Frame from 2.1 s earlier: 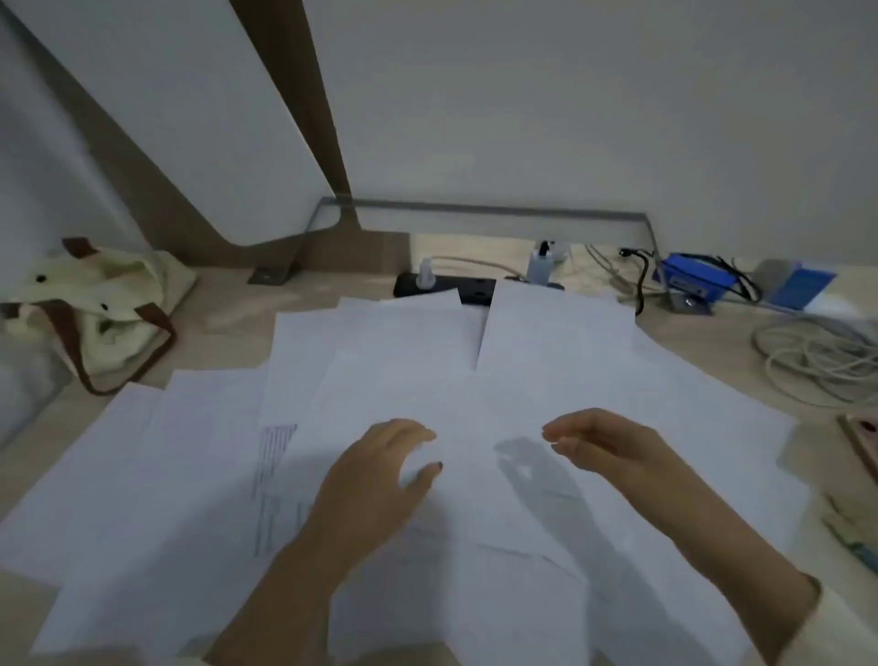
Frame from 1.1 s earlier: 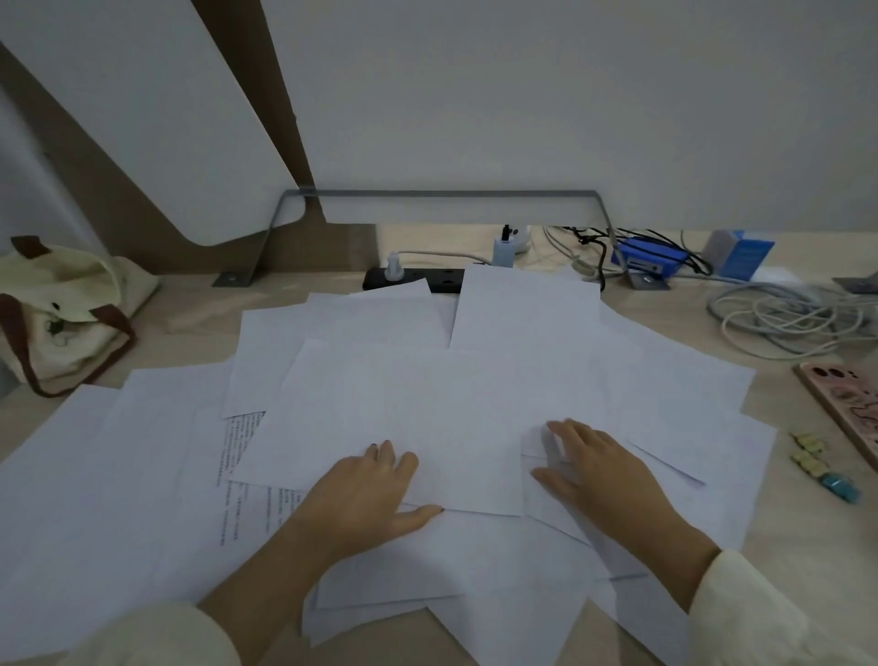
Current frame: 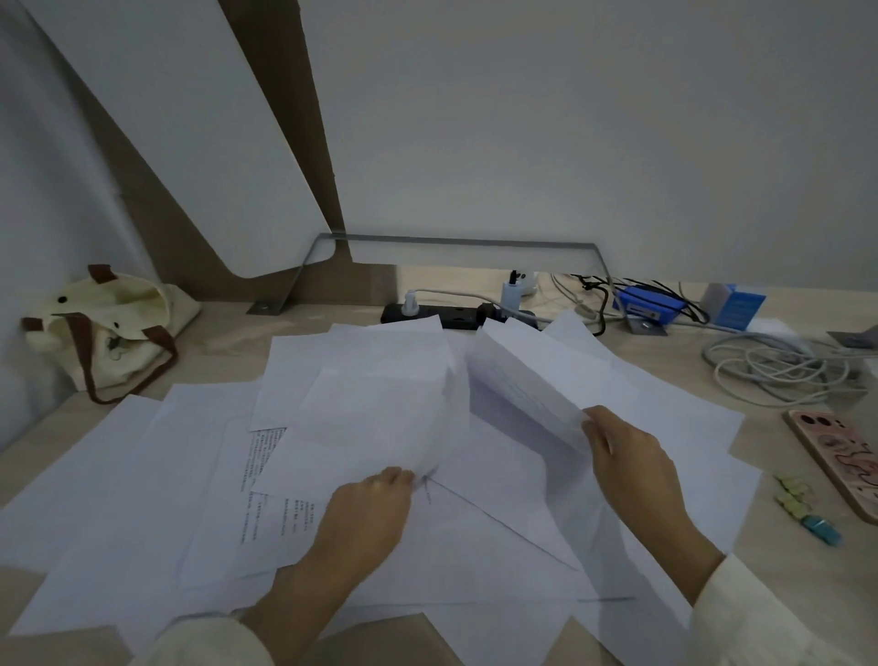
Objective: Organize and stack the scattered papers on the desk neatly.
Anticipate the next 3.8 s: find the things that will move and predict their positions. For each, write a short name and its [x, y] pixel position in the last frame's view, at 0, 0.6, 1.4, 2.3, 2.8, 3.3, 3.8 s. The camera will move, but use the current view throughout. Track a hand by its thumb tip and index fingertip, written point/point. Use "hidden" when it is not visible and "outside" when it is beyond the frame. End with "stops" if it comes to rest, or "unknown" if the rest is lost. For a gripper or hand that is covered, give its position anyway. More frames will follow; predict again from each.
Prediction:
printed paper sheet: [364, 426] [419, 437] [375, 509] [269, 458] [366, 506] [403, 520] [404, 465]
printed paper sheet: [535, 378] [565, 345] [463, 397] [419, 438] [466, 426] [478, 421] [500, 389]
left hand: [394, 524]/[398, 506] [308, 406]/[319, 389] [296, 471]/[304, 453] [293, 466]/[309, 462] [274, 469]/[249, 429] [359, 470]/[331, 424] [320, 427]/[326, 437]
right hand: [590, 418]/[580, 423] [631, 329]/[606, 331] [572, 448]/[553, 450] [464, 476]/[441, 456] [529, 441]/[507, 431] [559, 430]/[550, 450] [591, 393]/[569, 397]

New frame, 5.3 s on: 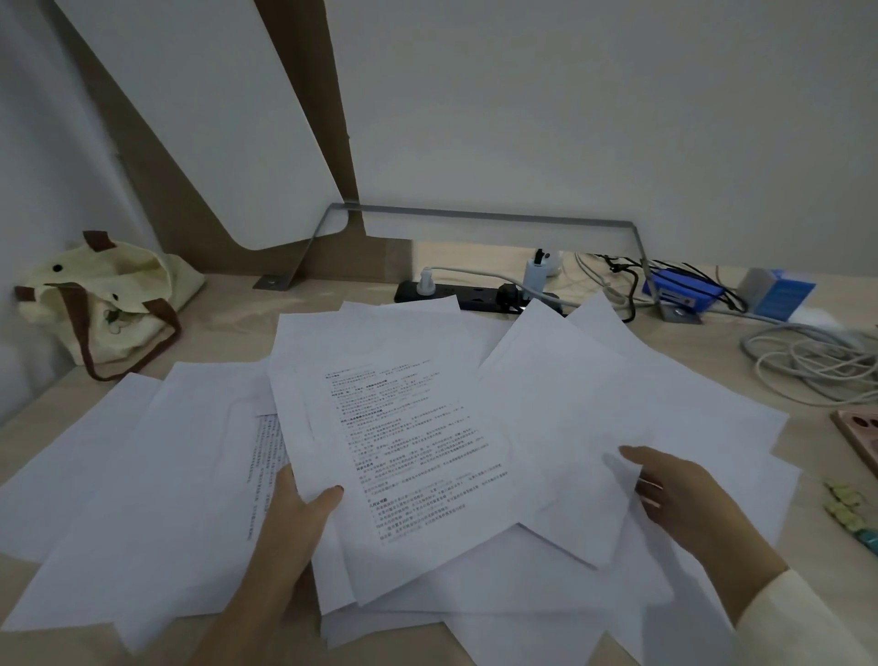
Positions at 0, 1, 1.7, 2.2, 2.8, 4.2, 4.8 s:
printed paper sheet: [313, 460] [360, 535] [357, 564] [357, 567] [370, 574] [365, 582] hidden
printed paper sheet: [409, 450] [411, 503] [310, 465] [309, 463] [312, 465] [327, 447] [332, 439]
paper sheet with boxed text: [562, 419] [427, 392] [398, 446] [406, 448] [393, 466] [459, 448] [464, 469]
left hand: [346, 483]/[327, 450] [327, 453]/[360, 451] [340, 476]/[349, 494] [343, 474]/[345, 492] [338, 482]/[345, 503] [328, 477]/[335, 493] [293, 466]/[287, 451]
right hand: [615, 455]/[607, 459] [457, 473]/[418, 424] [408, 550]/[426, 506] [400, 561]/[408, 498] [446, 436]/[440, 446] [549, 365]/[547, 367] [542, 375]/[522, 366]

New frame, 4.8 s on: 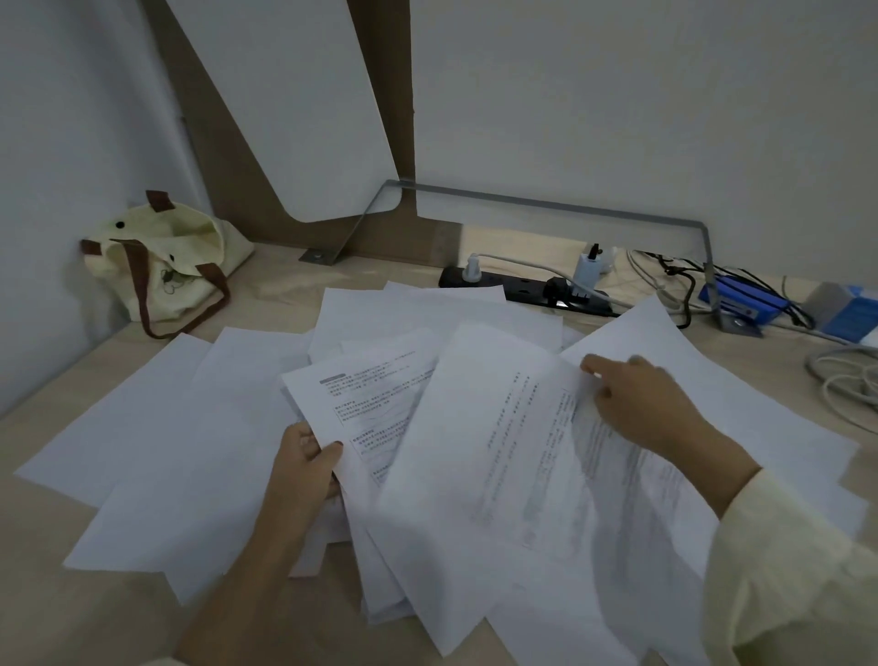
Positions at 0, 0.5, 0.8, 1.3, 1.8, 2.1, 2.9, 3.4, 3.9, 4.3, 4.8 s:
printed paper sheet: [377, 419] [380, 453] [375, 429] hidden hidden hidden hidden hidden hidden hidden hidden
paper sheet with boxed text: [535, 467] [493, 446] [490, 472] [511, 468] [538, 480] [533, 480] hidden hidden hidden hidden hidden
printed paper sheet: [734, 405] [734, 405] [734, 405] [734, 405] [774, 402] [797, 401] [604, 470] [590, 478] [593, 476] [575, 496] [533, 504]
printed paper sheet: [779, 579] [779, 579] [779, 579] [779, 579] [779, 579] [779, 579] [779, 579] [770, 546] [807, 488] [657, 407] [610, 474]
left hand: [338, 441]/[333, 426] [357, 431]/[366, 428] [395, 431]/[384, 409] [447, 445]/[435, 405] [479, 453]/[462, 423] [472, 452]/[462, 419] [494, 449]/[469, 413] [475, 458]/[472, 421] [478, 462]/[474, 425] [485, 463]/[474, 422] [484, 441]/[480, 423]
right hand: [600, 376]/[576, 365] [419, 454]/[390, 439] [575, 425]/[577, 399] [676, 472]/[701, 425] [771, 476]/[751, 449] [789, 414]/[743, 384] [665, 504]/[640, 483] [836, 575]/[851, 544] [842, 512]/[812, 486] [636, 481]/[598, 439] [548, 467]/[544, 429]

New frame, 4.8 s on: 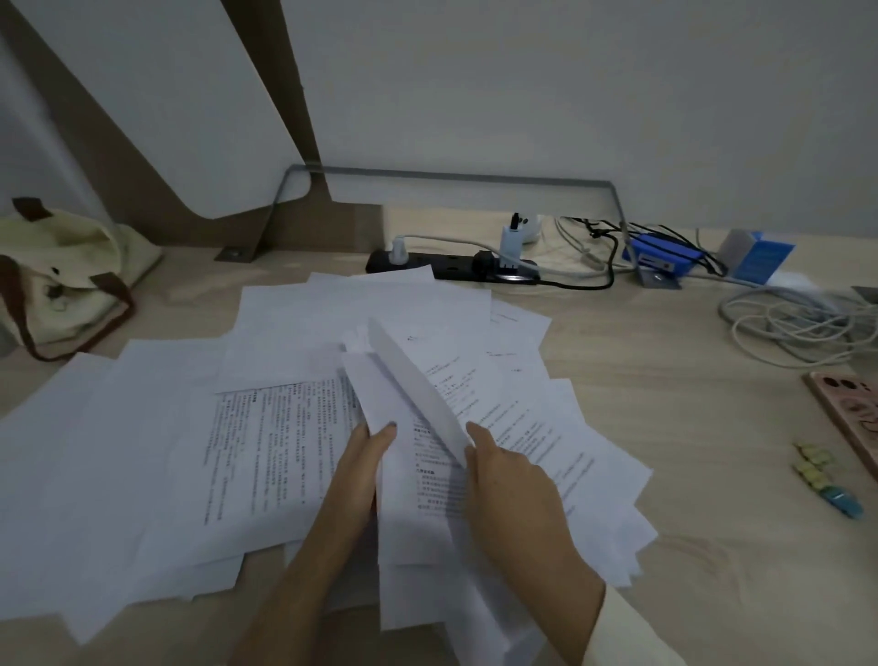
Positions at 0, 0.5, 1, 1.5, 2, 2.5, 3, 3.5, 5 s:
printed paper sheet: [508, 439] [475, 456] hidden hidden hidden hidden hidden hidden hidden
stack of printed papers: hidden hidden [479, 314] [447, 330] [459, 334] [627, 449] [688, 528] [699, 474] [699, 474]
printed paper sheet: [268, 453] [268, 453] [268, 453] [268, 453] [268, 453] [268, 453] [268, 453] [268, 453] [356, 445]
paper sheet with boxed text: [316, 330] [316, 330] [316, 330] [316, 330] [316, 330] [316, 330] [316, 330] [316, 330] [341, 322]
left hand: [402, 423]/[402, 406] [430, 425]/[419, 391] [385, 347]/[376, 293] [334, 361]/[328, 295] [378, 402]/[370, 355] [552, 413]/[573, 418] [632, 501]/[661, 464] [468, 464]/[452, 416] [329, 342]/[333, 347]
right hand: [464, 440]/[462, 403] [445, 480]/[417, 455] [578, 329]/[562, 301] [546, 345]/[539, 298] [544, 388]/[538, 354] [771, 434]/[749, 427] [817, 529]/[829, 477] [585, 482]/[567, 440] [451, 427]/[428, 404]

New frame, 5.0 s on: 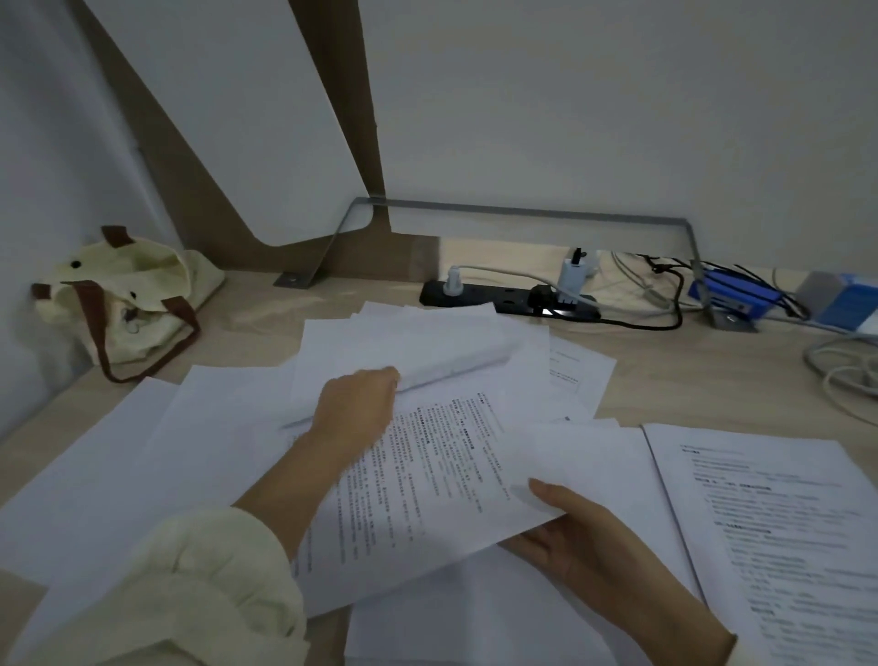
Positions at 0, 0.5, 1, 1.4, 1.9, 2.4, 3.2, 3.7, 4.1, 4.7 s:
printed paper sheet: [412, 488] [304, 627] [513, 546] [411, 664] [598, 552] hidden hidden hidden hidden hidden
paper sheet with boxed text: [405, 360] [400, 393] [327, 501] [416, 507] [446, 563] [416, 584] outside outside outside outside
paper sheet with boxed text: [590, 467] [590, 467] [590, 467] [590, 467] [590, 467] [590, 467] [558, 554] [471, 472] [489, 489] [338, 425]
left hand: [390, 378]/[391, 382] [296, 351]/[322, 348] [362, 513]/[377, 499] [411, 498]/[435, 514] [403, 446]/[403, 447] [350, 470]/[368, 456] [179, 558]/[190, 537] [127, 600]/[147, 568] [148, 587]/[149, 564] [168, 577]/[174, 532]
right hand: [525, 485]/[496, 455] [498, 506]/[466, 478] [552, 473]/[518, 467] [527, 521]/[509, 485] [568, 452]/[542, 434] [537, 435]/[502, 425] [512, 645]/[493, 542] [491, 516]/[475, 490] [425, 597]/[451, 563] [464, 399]/[427, 386]

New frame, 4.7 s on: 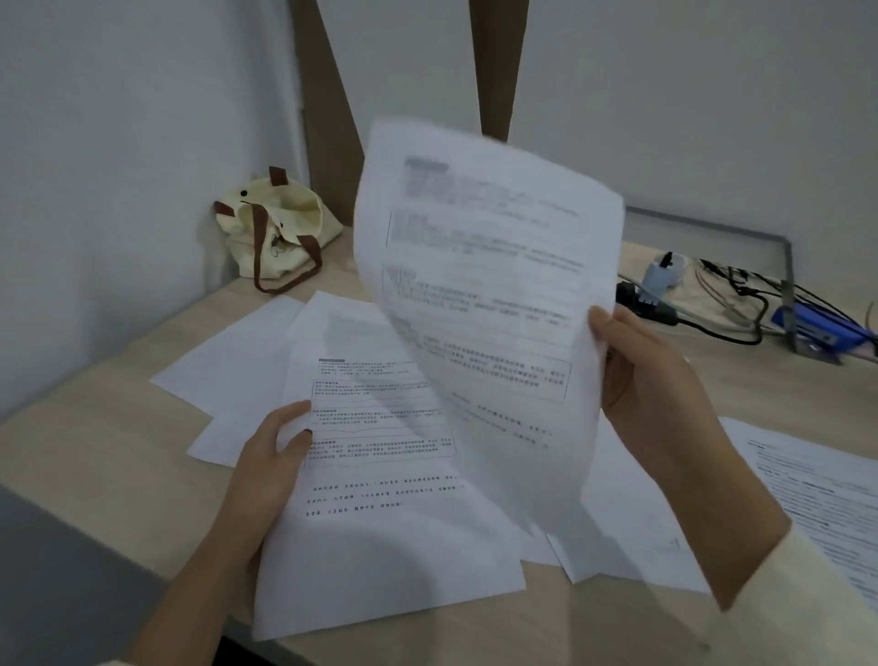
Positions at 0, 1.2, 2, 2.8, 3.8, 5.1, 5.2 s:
paper sheet with boxed text: [487, 316] [390, 467] [386, 474] [340, 490] [281, 372] [414, 606] [417, 608]
printed paper sheet: hidden [585, 436] [574, 440] [489, 371] [385, 487] [407, 467] [409, 467]
left hand: [310, 425]/[313, 397] [298, 432]/[326, 409] [296, 431]/[325, 415] [298, 431]/[324, 410] [315, 412]/[320, 406] [317, 429]/[308, 405] [317, 430]/[308, 405]
right hand: [589, 314]/[559, 301] [503, 470]/[519, 413] [513, 464]/[503, 403] [565, 370]/[580, 359] [379, 378]/[348, 375] [588, 430]/[621, 400] [593, 430]/[624, 400]

